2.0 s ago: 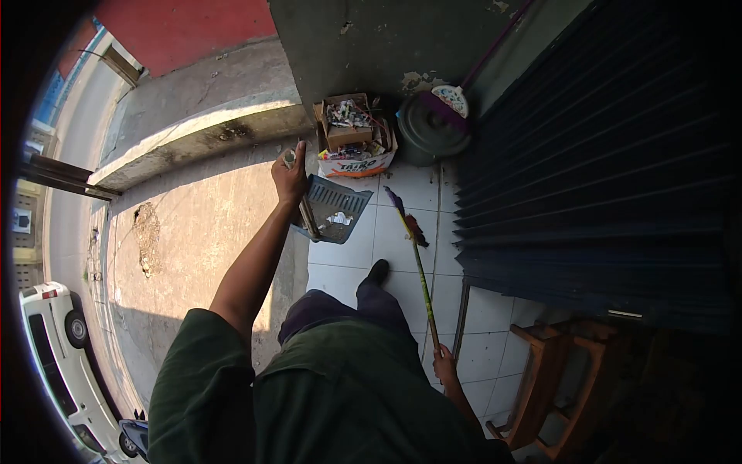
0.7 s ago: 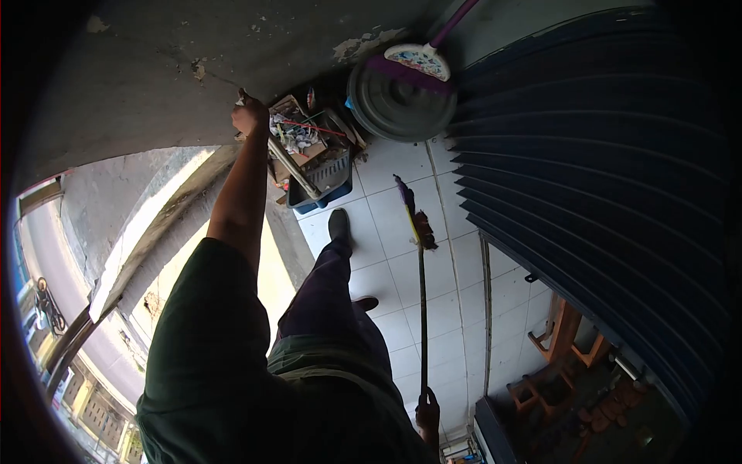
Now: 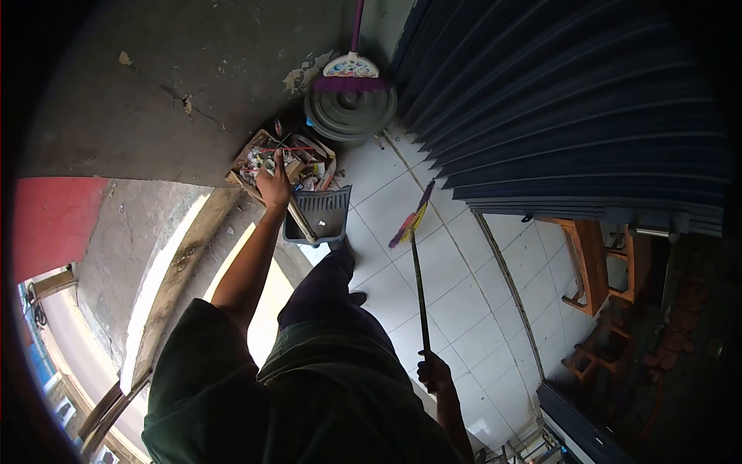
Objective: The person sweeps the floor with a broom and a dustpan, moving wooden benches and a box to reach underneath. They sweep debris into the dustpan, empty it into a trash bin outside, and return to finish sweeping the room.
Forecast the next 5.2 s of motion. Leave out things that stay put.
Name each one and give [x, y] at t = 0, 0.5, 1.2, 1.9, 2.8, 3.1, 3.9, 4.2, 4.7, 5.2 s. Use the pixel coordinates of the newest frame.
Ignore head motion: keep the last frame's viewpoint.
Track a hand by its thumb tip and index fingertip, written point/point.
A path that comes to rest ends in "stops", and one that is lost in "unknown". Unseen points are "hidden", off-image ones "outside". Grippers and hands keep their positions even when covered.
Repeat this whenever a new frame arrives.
broom with green handle and multicolored bristles: [417, 264] [429, 286] [432, 268] [516, 284] [539, 253] [540, 264] [526, 228] [505, 228] [508, 243] [559, 257]
blue-gray long-handled dustpan: [313, 218] [364, 253] [415, 286] [480, 288] [533, 274] [543, 291] [530, 253] [511, 245] [502, 257] [534, 253]
dark blue folding metal door: [545, 116] [545, 116] [545, 116] [545, 116] [573, 101] [571, 73] [503, 42] [482, 50] [454, 125] [454, 125]
left hand: [279, 154]/[278, 169] [361, 262]/[349, 260] [397, 286]/[392, 280] [493, 283]/[492, 277] [540, 251]/[529, 254] [538, 264]/[529, 266] [526, 235]/[515, 237] [506, 234]/[497, 235] [514, 247]/[507, 247] [562, 278]/[558, 268]
right hand: [426, 353]/[420, 353] [419, 324]/[408, 317] [423, 296]/[414, 294] [532, 300]/[524, 295] [670, 242]/[684, 228] [670, 222]/[682, 220] [659, 119]/[666, 107] [646, 80]/[656, 70] [583, 148]/[569, 141] [524, 264]/[510, 268]

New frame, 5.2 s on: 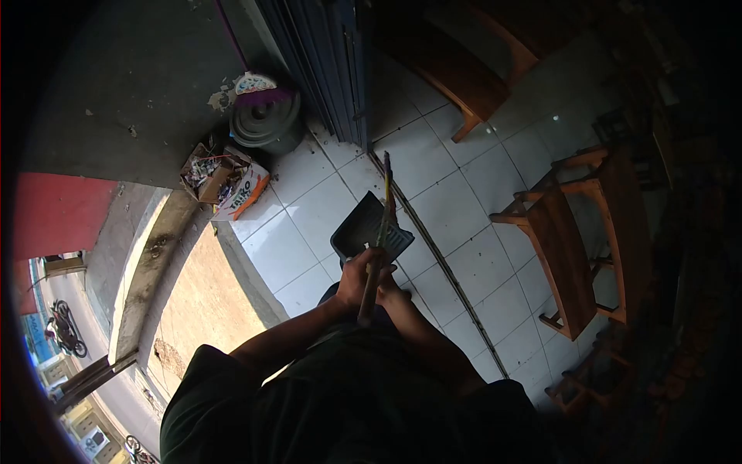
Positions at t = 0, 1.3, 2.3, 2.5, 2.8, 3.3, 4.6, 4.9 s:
broom with green handle and multicolored bristles: [381, 238] [335, 195] [317, 198] [223, 242] [252, 239] [228, 273] [200, 284] [309, 226]
blue-gray long-handled dustpan: [370, 237] [404, 251] [393, 253] [394, 250] [384, 243] [401, 263] [388, 256] [417, 273]
left hand: [390, 268]/[383, 254] [308, 224]/[311, 219] [280, 212]/[286, 209] [199, 250]/[199, 250] [206, 260]/[210, 256] [207, 288]/[207, 286] [169, 322]/[172, 317] [267, 257]/[274, 252]
right hand: [380, 255]/[361, 259] [396, 297]/[401, 292] [385, 308]/[391, 302] [385, 309]/[391, 303] [378, 304]/[383, 297] [397, 324]/[402, 316] [389, 318]/[391, 310] [411, 334]/[414, 326]

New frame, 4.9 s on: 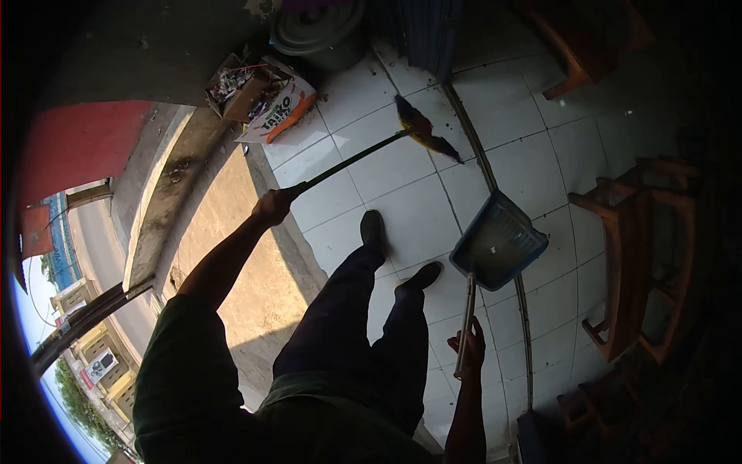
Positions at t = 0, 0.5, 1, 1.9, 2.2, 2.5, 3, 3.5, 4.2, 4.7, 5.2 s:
broom with green handle and multicolored bristles: [359, 155] [302, 148] [194, 195] [185, 186] [169, 199] [254, 148] [156, 227] [266, 151] [198, 187] [393, 181] [224, 266]
blue-gray long-handled dustpan: [494, 249] [488, 244] [376, 169] [390, 174] [374, 165] [362, 164] [343, 150] [378, 172] [408, 201] [487, 279] [483, 289]
left hand: [292, 193]/[303, 186] [258, 179]/[271, 172] [174, 212]/[175, 214] [169, 194]/[171, 197] [140, 217]/[145, 213] [216, 173]/[224, 169] [144, 246]/[143, 255] [220, 182]/[227, 176] [147, 222]/[153, 213] [343, 195]/[352, 191] [195, 302]/[195, 293]
right hand: [468, 331]/[473, 319] [474, 327]/[479, 314] [382, 269]/[392, 254] [392, 277]/[405, 262] [379, 261]/[391, 247] [362, 257]/[375, 241] [346, 237]/[358, 223] [369, 255]/[381, 245] [392, 285]/[402, 274] [457, 347]/[464, 337] [466, 354]/[471, 343]

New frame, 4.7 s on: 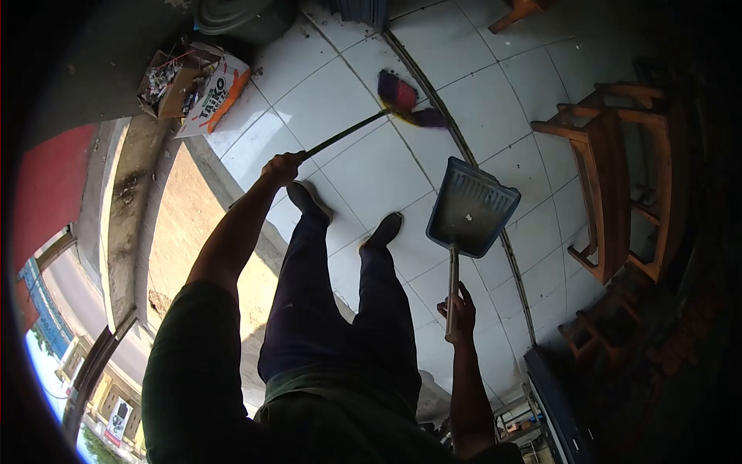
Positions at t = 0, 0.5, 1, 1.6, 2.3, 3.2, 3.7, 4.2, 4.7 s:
broom with green handle and multicolored bristles: [345, 133] [190, 272] [383, 190] [236, 312] [312, 316] [324, 375] [390, 360] [542, 295] [355, 422]
blue-gray long-handled dustpan: [468, 217] [466, 229] [479, 294] [471, 327] [487, 348] [503, 358] [507, 369] [524, 358] [518, 361]
left hand: [295, 161]/[303, 155] [172, 320]/[169, 310] [340, 225]/[342, 218] [215, 366]/[214, 355] [285, 341]/[280, 337] [307, 399]/[305, 393] [358, 404]/[357, 394] [519, 305]/[521, 298] [351, 449]/[347, 447]
right hand: [453, 295]/[458, 283] [463, 301]/[465, 288] [458, 355]/[463, 344] [446, 377]/[448, 366] [464, 393]/[466, 384] [482, 396]/[485, 387] [486, 399]/[487, 391] [505, 391]/[507, 384] [504, 392]/[505, 385]

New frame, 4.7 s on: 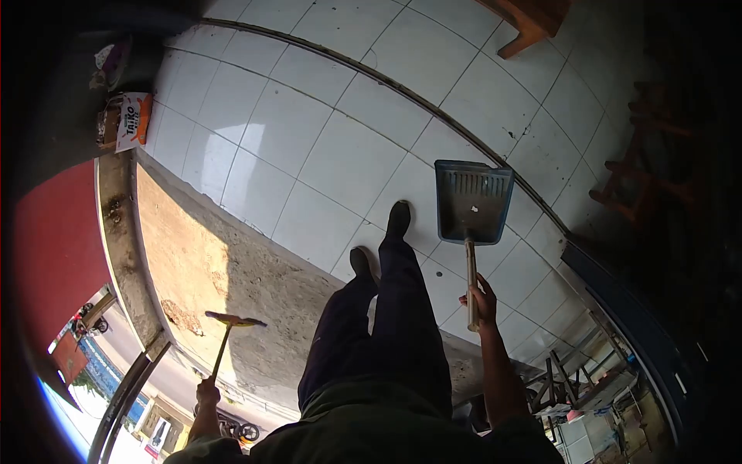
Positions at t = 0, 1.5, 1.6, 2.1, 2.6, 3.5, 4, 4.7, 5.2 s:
broom with green handle and multicolored bristles: [223, 346] [326, 193] [348, 186] [311, 262] [360, 279] [476, 253] [409, 356] [445, 357] [466, 344]
blue-gray long-handled dustpan: [472, 211] [461, 279] [464, 279] [485, 279] [527, 267] [560, 318] [573, 299] [588, 292] [590, 297]
left hand: [213, 383]/[214, 381] [272, 231]/[279, 222] [290, 229]/[298, 220] [268, 307]/[269, 301] [332, 327]/[334, 316] [442, 288]/[448, 275] [398, 404]/[395, 397] [431, 395]/[428, 389] [450, 392]/[446, 385]
right hand: [473, 287]/[476, 274] [451, 359]/[459, 344] [450, 358]/[457, 343] [469, 354]/[475, 340] [528, 341]/[530, 325] [547, 372]/[549, 360] [569, 355]/[571, 344] [583, 345]/[582, 333] [581, 347]/[581, 335]

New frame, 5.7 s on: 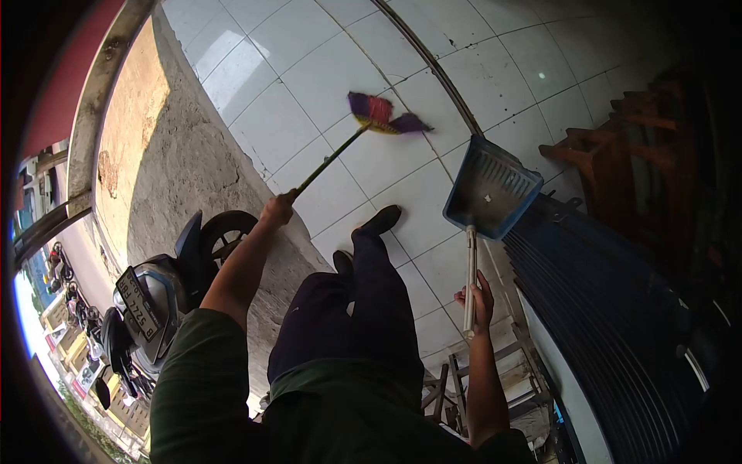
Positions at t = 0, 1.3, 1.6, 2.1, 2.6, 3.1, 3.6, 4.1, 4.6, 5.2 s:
broom with green handle and multicolored bristles: [335, 154] [276, 356] [264, 355] [259, 229] [226, 39] outside hidden hidden hidden hidden
blue-gray long-handled dustpan: [488, 198] [517, 198] [498, 195] [415, 111] outside outside hidden hidden hidden hidden
left hand: [289, 201]/[295, 194] [271, 376]/[268, 373] [262, 404]/[261, 396] [257, 318]/[259, 316] [204, 114]/[214, 123] outside/[184, 8] unknown
right hand: [473, 286]/[475, 272] [518, 267]/[518, 252] [506, 264]/[503, 250] [464, 199]/[457, 199] [452, 55]/[453, 54] outside unknown

